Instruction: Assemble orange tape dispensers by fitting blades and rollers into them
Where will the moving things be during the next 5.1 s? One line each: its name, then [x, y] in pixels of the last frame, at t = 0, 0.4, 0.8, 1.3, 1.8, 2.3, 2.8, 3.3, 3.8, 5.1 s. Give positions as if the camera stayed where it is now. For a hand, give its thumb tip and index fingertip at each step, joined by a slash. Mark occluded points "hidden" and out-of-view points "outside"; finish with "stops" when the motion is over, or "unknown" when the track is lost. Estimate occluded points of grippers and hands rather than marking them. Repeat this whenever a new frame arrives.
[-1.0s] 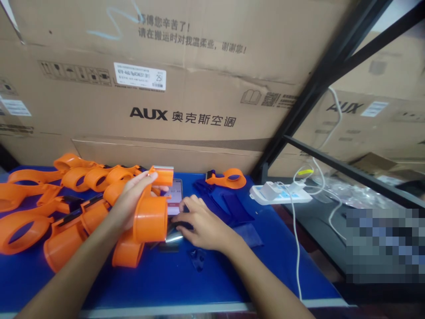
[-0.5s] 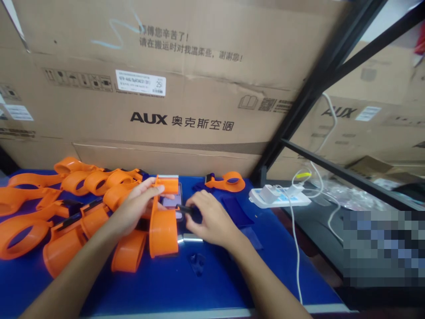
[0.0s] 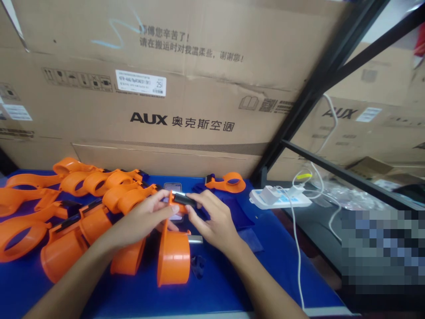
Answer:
orange tape dispenser body: [173, 246] [172, 250] [154, 228] [146, 227] [150, 227] [155, 233] [161, 240] [160, 244] [161, 245] [164, 251]
black plastic clip: [184, 199] [182, 201] [168, 185] [162, 182] [163, 183] [165, 186] [168, 193] [168, 195] [169, 195] [170, 198]
small blue side cap: hidden hidden hidden hidden [202, 197] [204, 193] [195, 194] [189, 202] [189, 202] [185, 207]
left hand: [179, 208]/[181, 197] [180, 213]/[183, 198] [164, 186]/[173, 191] [161, 181]/[166, 190] [162, 179]/[165, 185] [167, 184]/[168, 189] [176, 199]/[175, 193] [176, 200]/[174, 196] [176, 202]/[174, 195] [172, 207]/[171, 205]
right hand: [191, 206]/[186, 196] [189, 208]/[184, 196] [203, 194]/[202, 186] [194, 204]/[196, 196] [194, 198]/[195, 190] [200, 190]/[203, 189] [190, 198]/[195, 194] [185, 204]/[190, 205] [184, 206]/[193, 217] [188, 212]/[186, 212]

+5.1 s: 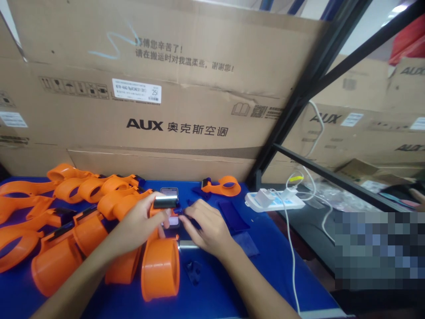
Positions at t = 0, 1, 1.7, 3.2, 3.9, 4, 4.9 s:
orange tape dispenser body: [160, 256] [162, 255] [157, 277] [145, 232] [165, 215] [171, 214] [182, 222]
black plastic clip: [165, 203] [166, 202] [173, 213] hidden hidden hidden hidden
small blue side cap: [181, 211] [184, 209] [186, 220] [141, 185] [143, 189] [146, 189] [169, 209]
blue plastic guard plate: hidden hidden hidden hidden hidden [208, 199] [196, 206]
left hand: [168, 212]/[167, 209] [170, 209]/[173, 199] [179, 223]/[178, 191] [146, 182]/[148, 178] [147, 185]/[154, 176] [150, 186]/[155, 180] [172, 211]/[171, 191]
right hand: [184, 216]/[181, 216] [184, 217]/[178, 204] [192, 212]/[179, 193] [194, 205]/[197, 200] [200, 201]/[199, 202] [205, 194]/[201, 193] [186, 214]/[184, 190]

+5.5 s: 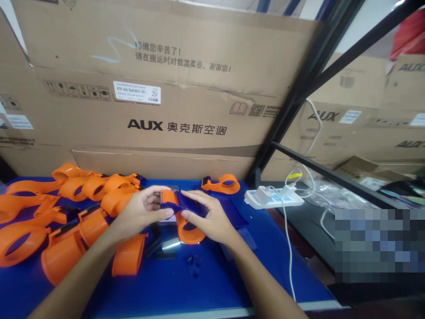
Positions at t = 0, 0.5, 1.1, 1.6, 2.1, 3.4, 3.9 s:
orange tape dispenser body: [182, 218] [170, 208] [172, 203] [169, 203] [176, 207] [258, 214] [254, 221]
blue plastic guard plate: [193, 205] [191, 210] [181, 215] [179, 217] [193, 204] hidden hidden
left hand: [172, 211]/[171, 190] [170, 224]/[174, 191] [173, 215]/[171, 194] [171, 214]/[163, 199] [170, 216]/[173, 189] [165, 193]/[162, 191] [160, 190]/[159, 193]
right hand: [182, 212]/[182, 190] [181, 223]/[184, 194] [175, 222]/[178, 200] [172, 227]/[174, 200] [184, 214]/[188, 185] [262, 207]/[261, 199] [257, 212]/[256, 209]

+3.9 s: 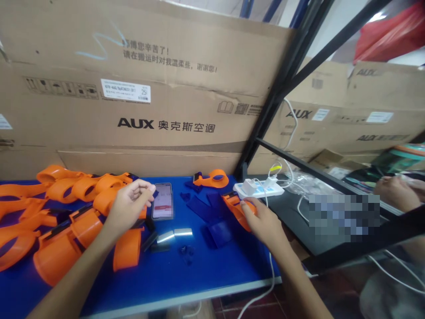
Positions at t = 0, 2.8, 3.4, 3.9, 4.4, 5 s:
orange tape dispenser body: [242, 211] [227, 205] stops
orange tape dispenser body: [127, 250] [102, 237] [115, 228] [139, 194] [134, 215] [136, 219]
right hand: [244, 202]/[243, 199] [125, 236]/[119, 229] [150, 218]/[134, 210] [174, 192]/[169, 188] [170, 236]/[166, 231] [172, 229]/[168, 232]

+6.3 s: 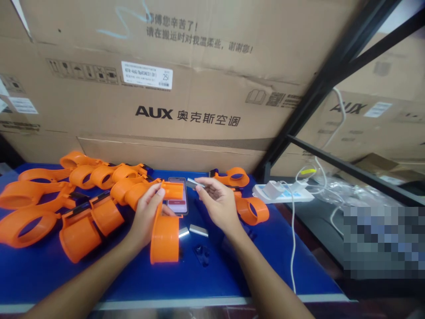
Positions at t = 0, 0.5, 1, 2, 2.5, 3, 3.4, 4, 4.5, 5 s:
orange tape dispenser body: [165, 229] [169, 229] [172, 234] [176, 231] [166, 229] [155, 226] [171, 237] [168, 240] stops
silver metal blade: [195, 183] [193, 184] [191, 187] [176, 184] [172, 181] [167, 179] hidden hidden hidden hidden
black plastic clip: hidden hidden hidden hidden [173, 251] [192, 201] [185, 192] [179, 198] stops
right hand: [196, 186]/[195, 180] [194, 188]/[193, 182] [195, 190]/[191, 187] [187, 196]/[181, 185] [176, 262]/[179, 241] [190, 204]/[192, 203] [190, 198]/[186, 187] [190, 205]/[181, 187] [198, 194]/[203, 187] [203, 193]/[203, 189]

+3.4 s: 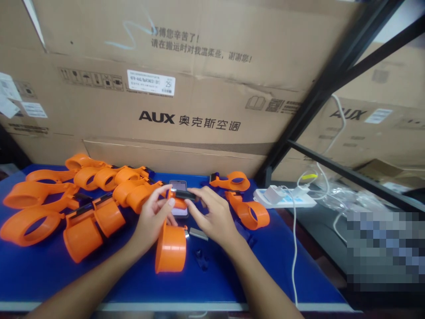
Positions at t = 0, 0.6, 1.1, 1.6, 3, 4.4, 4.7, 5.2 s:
black plastic clip: [185, 195] [179, 200] [178, 201] [177, 201] [168, 196] stops
small blue side cap: hidden hidden [203, 194] [201, 194] [184, 198] [182, 200] stops
left hand: [175, 199]/[171, 185] [177, 197]/[176, 199] [177, 198]/[171, 201] [177, 198]/[171, 202] [176, 199]/[174, 197] stops
right hand: [190, 200]/[186, 190] [190, 207]/[181, 190] [199, 197]/[203, 191] [203, 196]/[203, 192] [181, 202]/[189, 200] [183, 207]/[182, 209] [184, 207]/[182, 209] [183, 209]/[179, 211]

